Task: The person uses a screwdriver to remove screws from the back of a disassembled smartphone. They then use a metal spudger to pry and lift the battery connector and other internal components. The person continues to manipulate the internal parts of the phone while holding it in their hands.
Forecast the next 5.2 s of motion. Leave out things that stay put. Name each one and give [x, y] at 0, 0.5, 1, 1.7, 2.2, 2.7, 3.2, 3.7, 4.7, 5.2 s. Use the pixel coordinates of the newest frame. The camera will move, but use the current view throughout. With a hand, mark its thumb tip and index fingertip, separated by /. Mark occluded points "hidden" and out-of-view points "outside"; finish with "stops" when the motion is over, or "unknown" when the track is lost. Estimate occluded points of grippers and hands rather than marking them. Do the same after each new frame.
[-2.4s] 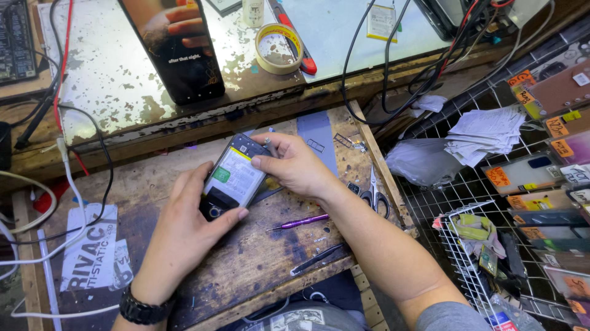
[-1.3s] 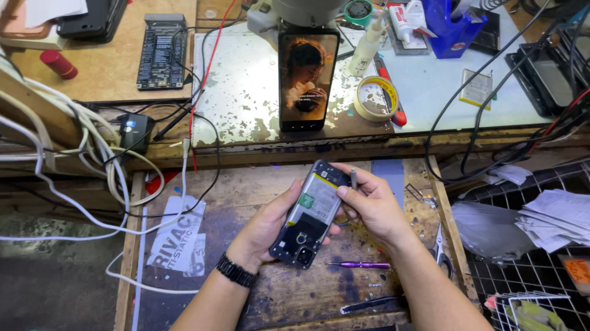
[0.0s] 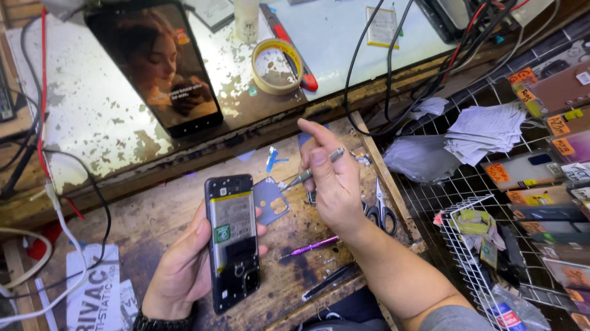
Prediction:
black smartphone with exposed battery: [233, 241] [235, 238] [238, 242] [234, 242] [237, 247] [238, 251] [234, 253] [224, 257] [233, 258] [226, 258]
silver metal pry tool: [312, 170] [286, 183] [276, 187] [279, 196] [281, 200] [281, 204] [279, 205] [269, 206] [284, 188] [286, 188]
left hand: [203, 222]/[234, 188] [207, 230]/[229, 177] [207, 232]/[231, 180] [207, 237]/[230, 181] [209, 241]/[227, 183] [212, 245]/[226, 186] [214, 246]/[222, 186] [210, 244]/[206, 185] [217, 240]/[226, 187] [197, 240]/[216, 182]
right hand: [315, 152]/[300, 126] [285, 189]/[300, 160] [281, 195]/[294, 165] [278, 210]/[294, 182] [281, 209]/[295, 182] [282, 213]/[294, 185] [280, 214]/[282, 192] [276, 211]/[277, 205] [292, 189]/[285, 180] [293, 191]/[286, 180]

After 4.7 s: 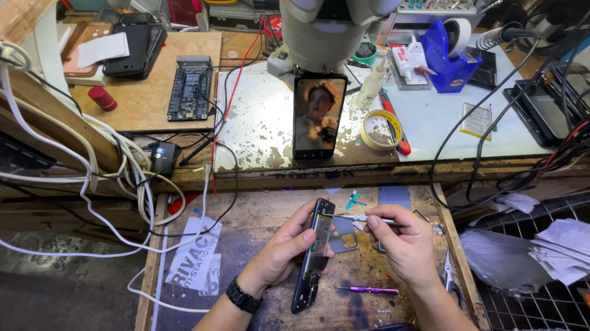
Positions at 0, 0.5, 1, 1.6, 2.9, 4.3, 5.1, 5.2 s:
silver metal pry tool: [367, 219] [369, 220] [363, 222] [362, 221] [352, 219] [358, 223] stops
left hand: [311, 231]/[323, 201] [301, 224]/[319, 194] [299, 225]/[313, 191] [304, 229]/[314, 191] [299, 229]/[314, 194] [304, 236]/[314, 198] stops
right hand: [374, 221]/[369, 213] [374, 223]/[370, 213] [370, 228]/[366, 218] [367, 228]/[364, 218] [363, 232]/[363, 220] [367, 231]/[366, 224] [364, 236]/[366, 227] [364, 237]/[367, 228]

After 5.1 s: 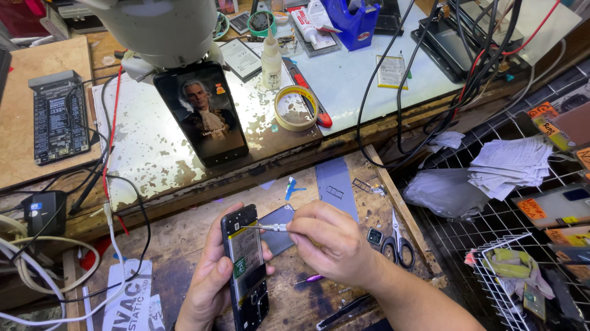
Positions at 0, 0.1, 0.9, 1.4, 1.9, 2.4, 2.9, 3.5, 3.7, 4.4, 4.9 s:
black smartphone with exposed battery: [245, 267] [246, 268] [245, 268] [244, 271] [246, 271] [247, 275] [244, 276] [243, 279] [243, 279] [244, 278] [254, 276]
left hand: [226, 258]/[237, 207] [228, 260]/[238, 207] [227, 258]/[238, 207] [221, 259]/[243, 207] [233, 262]/[240, 209] [236, 275]/[242, 217] [229, 273]/[240, 215] [216, 269]/[243, 215] [215, 269]/[244, 216] [217, 270]/[244, 215] [243, 276]/[250, 220]
right hand: [292, 235]/[290, 226] [293, 236]/[291, 227] [299, 239]/[290, 233] [300, 238]/[293, 231] [293, 233]/[293, 224] [293, 238]/[292, 228] [291, 245]/[289, 227] [294, 247]/[292, 233] [293, 248]/[291, 234] [294, 248]/[292, 234] [298, 237]/[297, 229]

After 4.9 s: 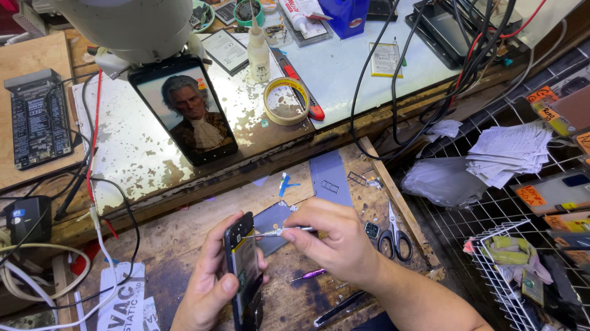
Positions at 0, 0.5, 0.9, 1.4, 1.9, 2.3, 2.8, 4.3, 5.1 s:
black smartphone with exposed battery: [244, 275] [247, 274] [246, 270] [247, 271] [226, 270] [232, 268] [248, 267] [244, 269] [240, 270]
silver metal pry tool: [279, 232] [279, 230] [281, 231] [283, 231] [272, 238] [272, 233] [285, 231] [284, 235] [289, 218]
left hand: [232, 276]/[240, 217] [236, 275]/[237, 215] [231, 269]/[236, 212] [231, 267]/[239, 212] [222, 273]/[232, 216] [230, 261]/[235, 211] [247, 266]/[248, 213] [235, 242]/[249, 205] [223, 236]/[244, 202]
right hand: [288, 235]/[287, 227] [285, 237]/[283, 226] [288, 238]/[286, 227] [285, 237]/[283, 228] [272, 241]/[261, 240] [277, 242]/[271, 229] [286, 240]/[284, 231] [285, 239]/[289, 233] [289, 222]/[287, 212]

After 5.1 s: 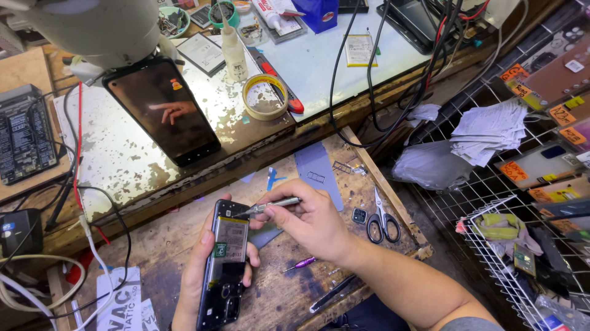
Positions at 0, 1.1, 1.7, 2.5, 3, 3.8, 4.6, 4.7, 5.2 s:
left hand: [204, 230]/[226, 197] [210, 228]/[222, 193] [205, 229]/[219, 193] [208, 228]/[223, 194] [210, 227]/[225, 195] [217, 228]/[222, 194] [226, 233]/[223, 198] stops
right hand: [269, 211]/[267, 202] [270, 212]/[269, 199] [268, 214]/[267, 197] [273, 215]/[267, 205] [271, 215]/[264, 207] [270, 215]/[263, 207] [268, 212]/[266, 204] [269, 213]/[267, 203] [274, 209]/[272, 184]

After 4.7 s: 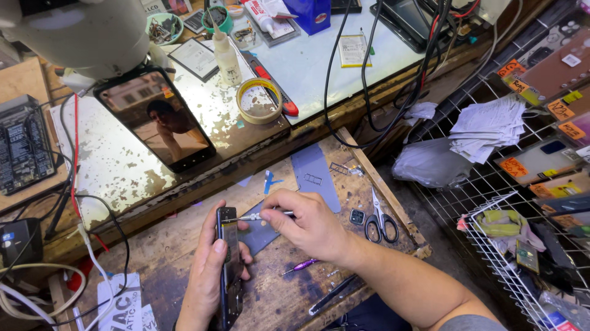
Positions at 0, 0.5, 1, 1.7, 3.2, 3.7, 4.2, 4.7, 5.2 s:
black smartphone with exposed battery: [230, 268] [227, 267] [229, 265] [228, 266] [223, 269] [225, 269] [221, 268] stops
left hand: [221, 239]/[221, 203] [218, 238]/[224, 203] [215, 238]/[227, 203] [207, 237]/[232, 203] [209, 239]/[221, 204] [212, 241]/[226, 206] [202, 243]/[223, 205] [199, 241]/[222, 204] [196, 239]/[221, 204]
right hand: [264, 220]/[263, 210] [269, 215]/[268, 190] [268, 220]/[266, 210] [271, 218]/[265, 209] [268, 212]/[267, 189] [270, 217]/[267, 207] [273, 216]/[265, 209] [272, 219]/[264, 210] [267, 215]/[261, 206]

